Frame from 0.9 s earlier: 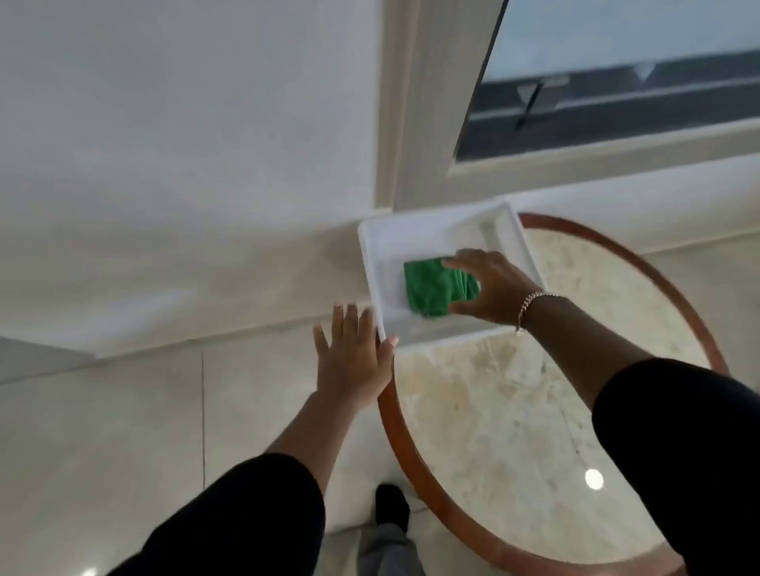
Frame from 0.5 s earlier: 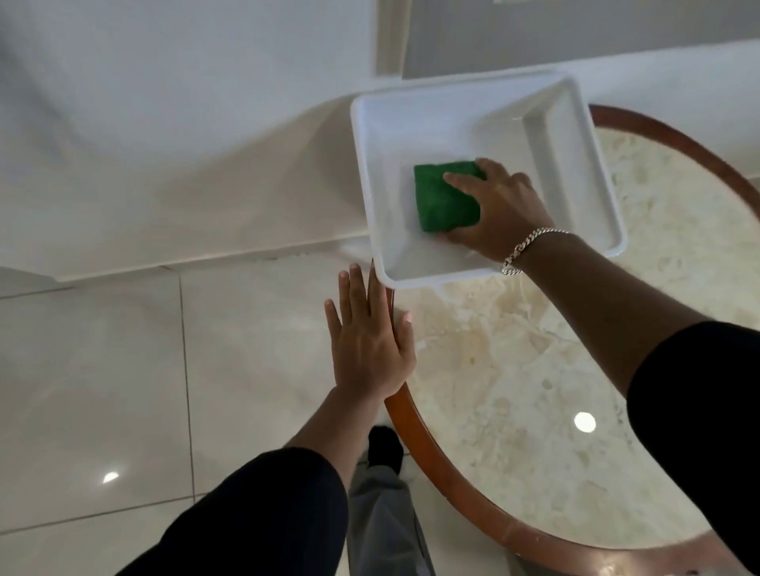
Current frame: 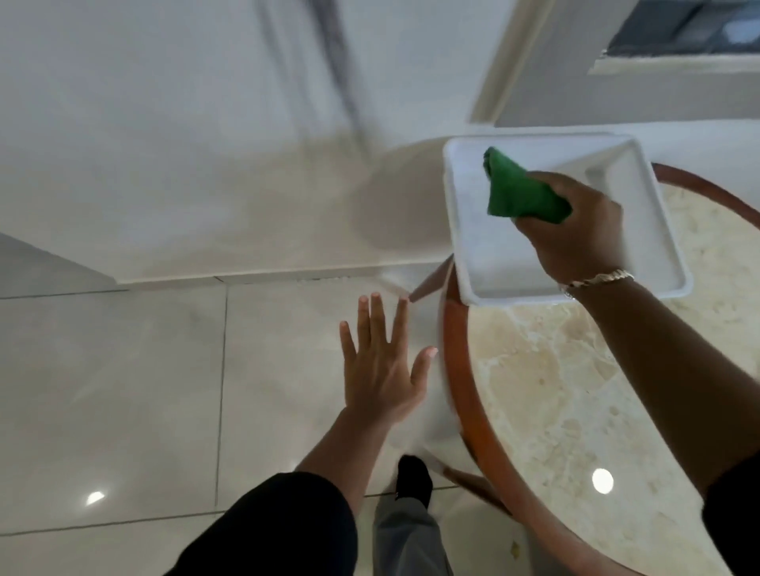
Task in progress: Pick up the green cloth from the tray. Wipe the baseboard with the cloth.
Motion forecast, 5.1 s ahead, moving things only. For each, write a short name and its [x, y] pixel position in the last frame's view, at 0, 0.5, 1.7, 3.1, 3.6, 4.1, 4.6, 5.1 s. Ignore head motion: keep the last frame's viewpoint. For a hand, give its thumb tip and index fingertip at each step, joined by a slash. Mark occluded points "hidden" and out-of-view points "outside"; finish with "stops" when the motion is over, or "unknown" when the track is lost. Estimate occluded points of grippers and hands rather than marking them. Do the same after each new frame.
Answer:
green folded cloth: [522, 191] [311, 330] [347, 293] [298, 294] [296, 295] [298, 293] [341, 287] [292, 294]
left hand: [429, 345]/[399, 300] [262, 364]/[242, 334] [283, 333]/[267, 309] [270, 341]/[259, 316] [270, 340]/[259, 315] [269, 340]/[259, 315] [269, 342]/[259, 317] [268, 334]/[257, 310]
right hand: [524, 215]/[527, 177] [314, 344]/[314, 319] [329, 296]/[334, 284] [288, 303]/[285, 290] [282, 306]/[280, 285] [289, 298]/[294, 289] [335, 293]/[343, 283] [283, 300]/[284, 289]

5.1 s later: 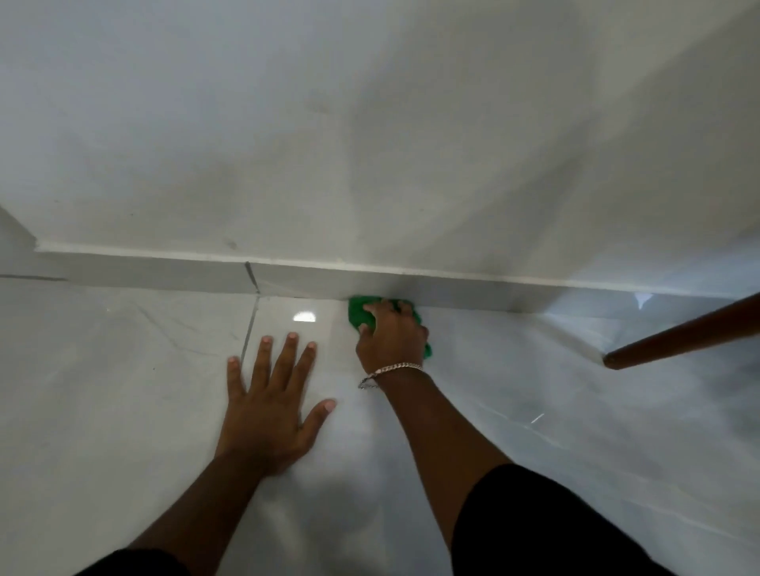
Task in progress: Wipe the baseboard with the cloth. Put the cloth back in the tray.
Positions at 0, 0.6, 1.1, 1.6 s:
green folded cloth: [386, 323] [382, 398] hidden hidden
left hand: [329, 400]/[309, 347] [372, 377]/[378, 362] unknown
right hand: [365, 331]/[368, 312] [443, 363]/[440, 310] unknown

